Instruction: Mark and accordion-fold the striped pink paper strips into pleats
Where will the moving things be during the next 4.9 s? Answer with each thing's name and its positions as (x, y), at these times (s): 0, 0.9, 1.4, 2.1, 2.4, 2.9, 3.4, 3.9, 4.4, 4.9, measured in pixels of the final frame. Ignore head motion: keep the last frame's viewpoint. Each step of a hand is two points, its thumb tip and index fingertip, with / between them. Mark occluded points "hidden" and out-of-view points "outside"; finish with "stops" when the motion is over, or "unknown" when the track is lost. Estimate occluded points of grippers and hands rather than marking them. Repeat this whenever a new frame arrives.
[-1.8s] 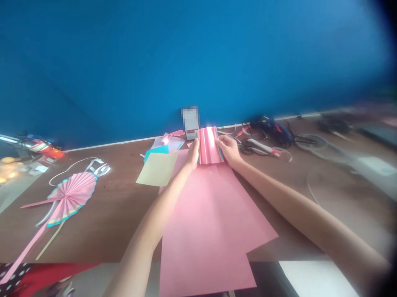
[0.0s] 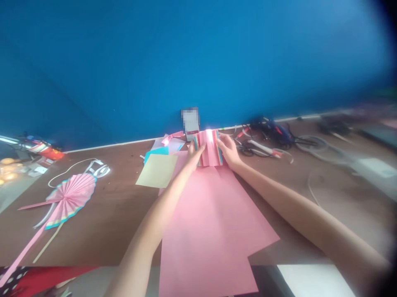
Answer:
striped pink pleated paper: (210, 148) (210, 147) (208, 139) stops
right hand: (218, 140)/(218, 138) (212, 146)/(213, 147) (215, 144)/(213, 146) (213, 146)/(211, 146) (214, 146)/(212, 146) (215, 148)/(212, 146) (212, 147)/(209, 145) (215, 145)/(215, 138) (216, 144)/(216, 141) (216, 145)/(217, 145)

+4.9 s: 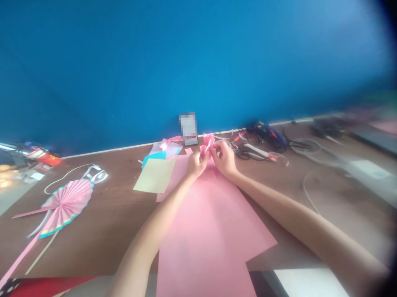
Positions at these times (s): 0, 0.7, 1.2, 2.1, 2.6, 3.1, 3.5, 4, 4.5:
striped pink pleated paper: (207, 144) (209, 146) (212, 140) (211, 137) (211, 150) (209, 155) (205, 158) (201, 162) (200, 163)
left hand: (209, 152)/(208, 156) (208, 151)/(210, 150) (211, 152)/(213, 146) (209, 153)/(212, 145) (205, 151)/(208, 147) (203, 150)/(205, 154) (195, 155)/(200, 152) (202, 154)/(204, 156) (201, 156)/(206, 156)
right hand: (212, 149)/(213, 149) (211, 150)/(212, 150) (216, 150)/(214, 147) (215, 145)/(213, 152) (222, 147)/(221, 138) (218, 144)/(216, 141) (213, 147)/(213, 143) (208, 152)/(211, 152) (207, 157)/(204, 154)

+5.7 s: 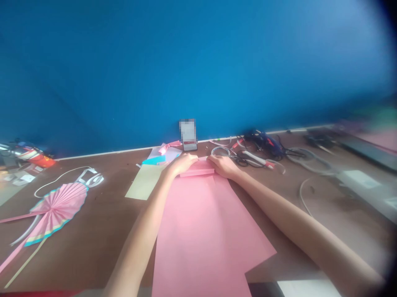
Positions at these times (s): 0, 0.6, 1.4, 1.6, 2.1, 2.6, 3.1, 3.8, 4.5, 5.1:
left hand: (197, 160)/(198, 165) (194, 159)/(196, 163) (195, 159)/(199, 161) (195, 160)/(199, 161) (193, 163)/(204, 162) (202, 164)/(204, 166) (199, 161)/(202, 165) (197, 153)/(194, 162) (200, 160)/(202, 162) (207, 159)/(205, 165)
right hand: (209, 162)/(209, 164) (210, 160)/(209, 162) (209, 162)/(208, 164) (209, 162)/(208, 165) (205, 167)/(206, 166) (206, 167)/(208, 166) (207, 165)/(210, 166) (213, 155)/(210, 155) (214, 155)/(214, 155) (211, 159)/(211, 160)

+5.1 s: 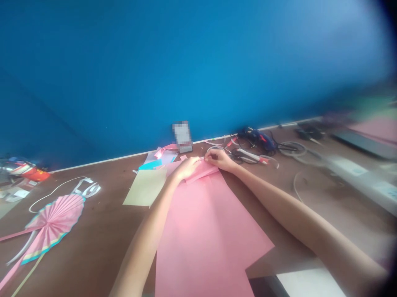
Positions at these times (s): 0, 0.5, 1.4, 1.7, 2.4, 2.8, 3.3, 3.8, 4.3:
left hand: (202, 160)/(202, 166) (201, 160)/(201, 166) (193, 164)/(195, 164) (193, 165)/(194, 167) (195, 167)/(195, 171) (189, 169)/(196, 167) (199, 162)/(193, 168) (196, 163)/(196, 167) (200, 157)/(198, 163)

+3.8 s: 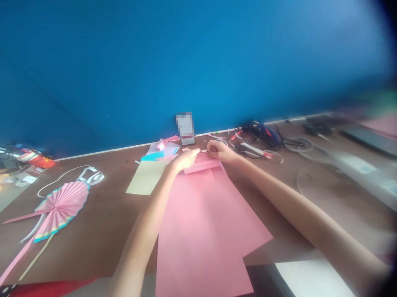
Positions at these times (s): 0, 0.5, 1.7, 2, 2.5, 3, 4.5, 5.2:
left hand: (198, 156)/(198, 160) (203, 150)/(200, 156) (203, 149)/(201, 156) (203, 151)/(201, 155) (206, 151)/(202, 155) (204, 147)/(204, 154) (209, 152)/(198, 158) (209, 155)/(198, 162)
right hand: (208, 155)/(210, 152) (208, 148)/(209, 148) (207, 150)/(207, 147) (210, 145)/(210, 143) (209, 145)/(212, 146) (211, 145)/(212, 143) (208, 151)/(209, 149) (211, 149)/(210, 149)

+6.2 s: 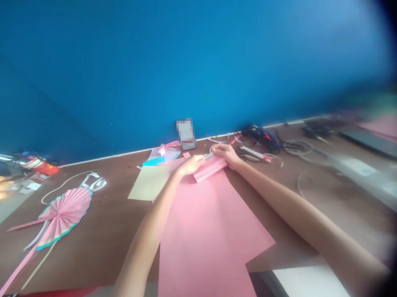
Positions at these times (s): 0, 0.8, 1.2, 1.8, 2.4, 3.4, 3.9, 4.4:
striped pink pleated paper: (210, 167) (210, 166) (210, 158) (209, 158) (202, 161) (205, 168) stops
left hand: (206, 161)/(205, 166) (205, 160)/(201, 166) (201, 155)/(202, 151) (199, 157)/(201, 153) (194, 157)/(194, 153) (199, 162)/(198, 159) (197, 162)/(197, 158) (193, 161)/(196, 157)
right hand: (213, 151)/(213, 151) (214, 150)/(214, 150) (217, 146)/(219, 146) (217, 146)/(218, 146) (211, 153)/(211, 152) (203, 164)/(203, 163) (207, 165)/(205, 160) (207, 163)/(204, 161)

